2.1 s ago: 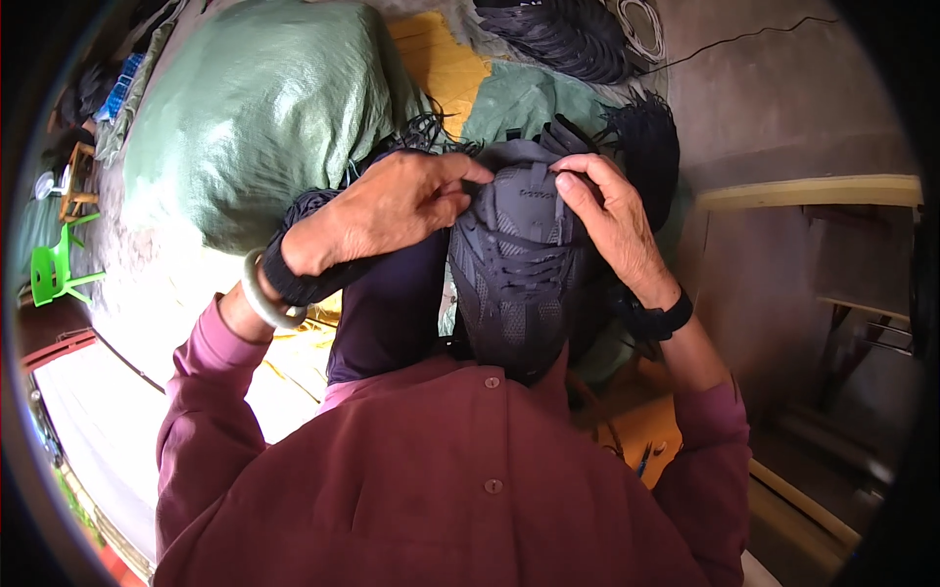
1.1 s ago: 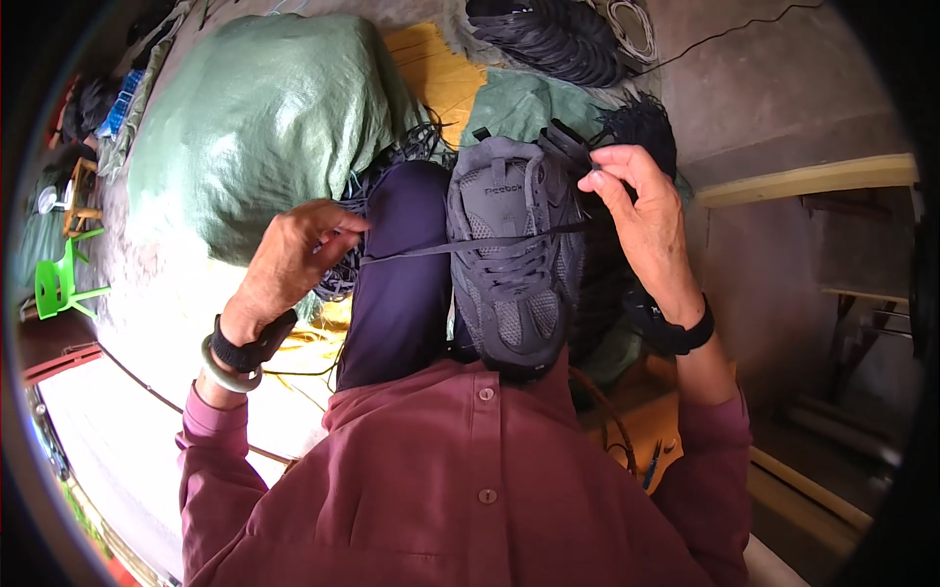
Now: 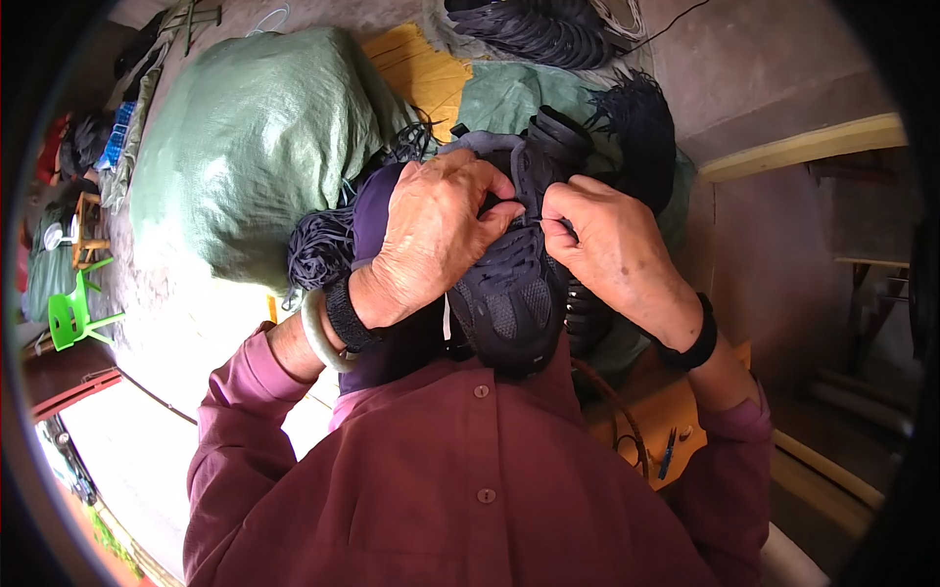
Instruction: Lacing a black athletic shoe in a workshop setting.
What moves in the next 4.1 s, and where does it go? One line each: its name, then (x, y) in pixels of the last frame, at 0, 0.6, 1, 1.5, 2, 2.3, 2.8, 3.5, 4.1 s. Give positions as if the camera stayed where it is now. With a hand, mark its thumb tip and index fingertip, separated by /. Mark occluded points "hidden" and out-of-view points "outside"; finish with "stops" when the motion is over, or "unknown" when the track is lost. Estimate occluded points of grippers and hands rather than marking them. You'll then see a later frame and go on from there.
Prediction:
flat black shoelace: (529, 225) (530, 227) (502, 233) (458, 217) (493, 238) (502, 241) (500, 235) (419, 236) (378, 182)
left hand: (504, 214)/(499, 193) (513, 229)/(518, 217) (430, 211)/(445, 196) (259, 232)/(260, 227) (434, 230)/(428, 210) (447, 232)/(435, 228) (417, 242)/(418, 247) (258, 255)/(260, 268) (214, 153)/(234, 198)
right hand: (557, 227)/(565, 222) (543, 218)/(563, 219) (540, 217)/(555, 222) (553, 212)/(560, 224) (566, 250)/(571, 243) (582, 241)/(586, 226) (581, 197)/(568, 189) (549, 217)/(534, 201) (463, 212)/(450, 205)

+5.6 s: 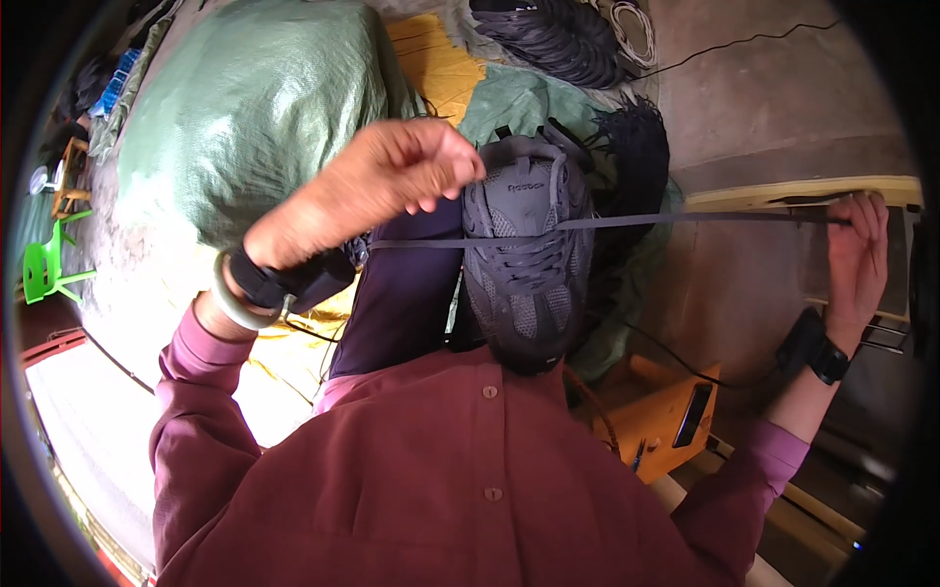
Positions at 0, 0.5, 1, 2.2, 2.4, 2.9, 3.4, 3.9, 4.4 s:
flat black shoelace: (602, 223) (535, 243) (538, 238) (530, 241) (533, 240) (523, 233) (435, 223) (473, 224) (484, 245)
left hand: (467, 170)/(473, 179) (507, 233)/(507, 213) (512, 238)/(505, 217) (513, 237)/(511, 214) (512, 241)/(516, 218) (483, 222)/(484, 214) (191, 232)/(187, 230) (331, 210)/(333, 205) (450, 251)/(452, 242)
right hand: (884, 218)/(881, 218) (772, 224)/(762, 215) (559, 236)/(563, 226) (546, 230)/(549, 229) (548, 232)/(550, 230) (548, 221)/(559, 217) (559, 183)/(554, 198) (559, 207)/(553, 198) (527, 203)/(522, 201)

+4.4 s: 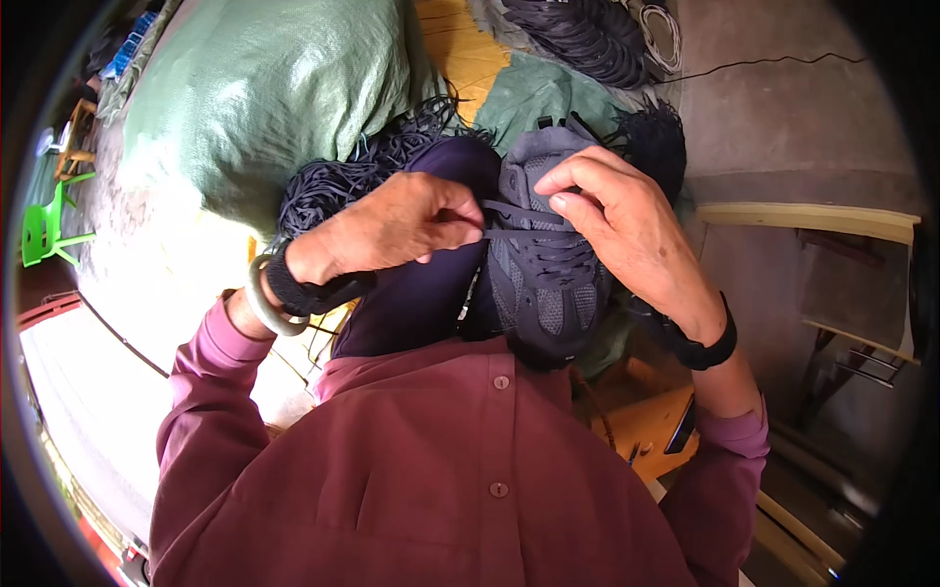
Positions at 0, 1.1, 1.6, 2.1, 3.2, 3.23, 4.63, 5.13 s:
flat black shoelace: (507, 233) (471, 220) (485, 225) (524, 230) (528, 238) (528, 238) (523, 241) (596, 210)
left hand: (472, 236)/(473, 227) (384, 304)/(383, 296) (338, 285)/(338, 280) (515, 238)/(530, 215) (514, 244)/(507, 248) (513, 244)/(506, 249) (509, 243)/(495, 242) (496, 232)/(488, 224)
right hand: (561, 195)/(555, 192) (574, 189)/(579, 190) (636, 206)/(636, 203) (544, 224)/(546, 222) (554, 239)/(555, 231) (553, 238)/(554, 231) (544, 234)/(547, 229) (738, 156)/(738, 160)

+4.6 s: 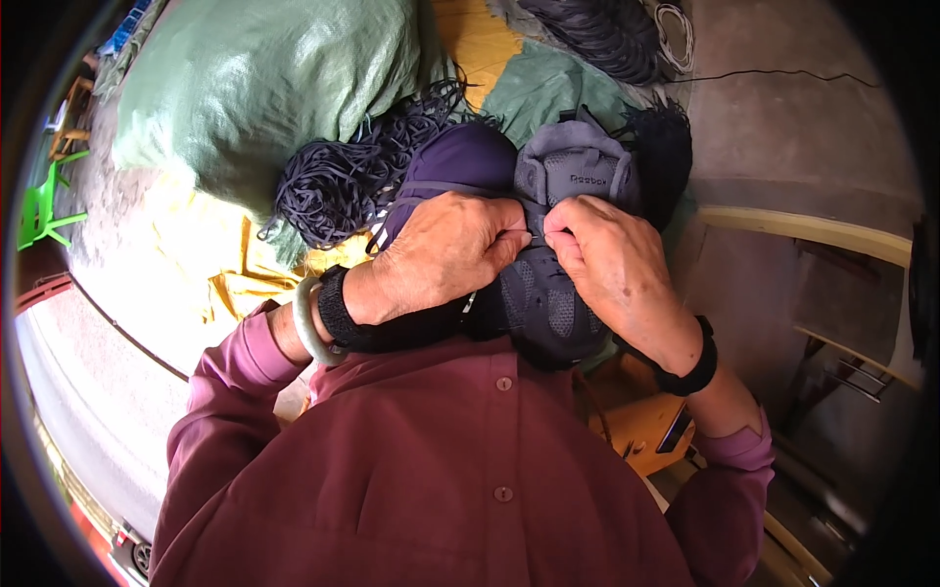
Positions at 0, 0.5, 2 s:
black athletic shoe: (551, 257) (566, 243) (570, 235)
flat black shoelace: (538, 239) (609, 211) (619, 225)
left hand: (522, 240)/(508, 238) (511, 229)/(502, 220) (513, 261)/(539, 221)
right hand: (559, 234)/(563, 229) (757, 170)/(756, 174) (892, 209)/(885, 193)

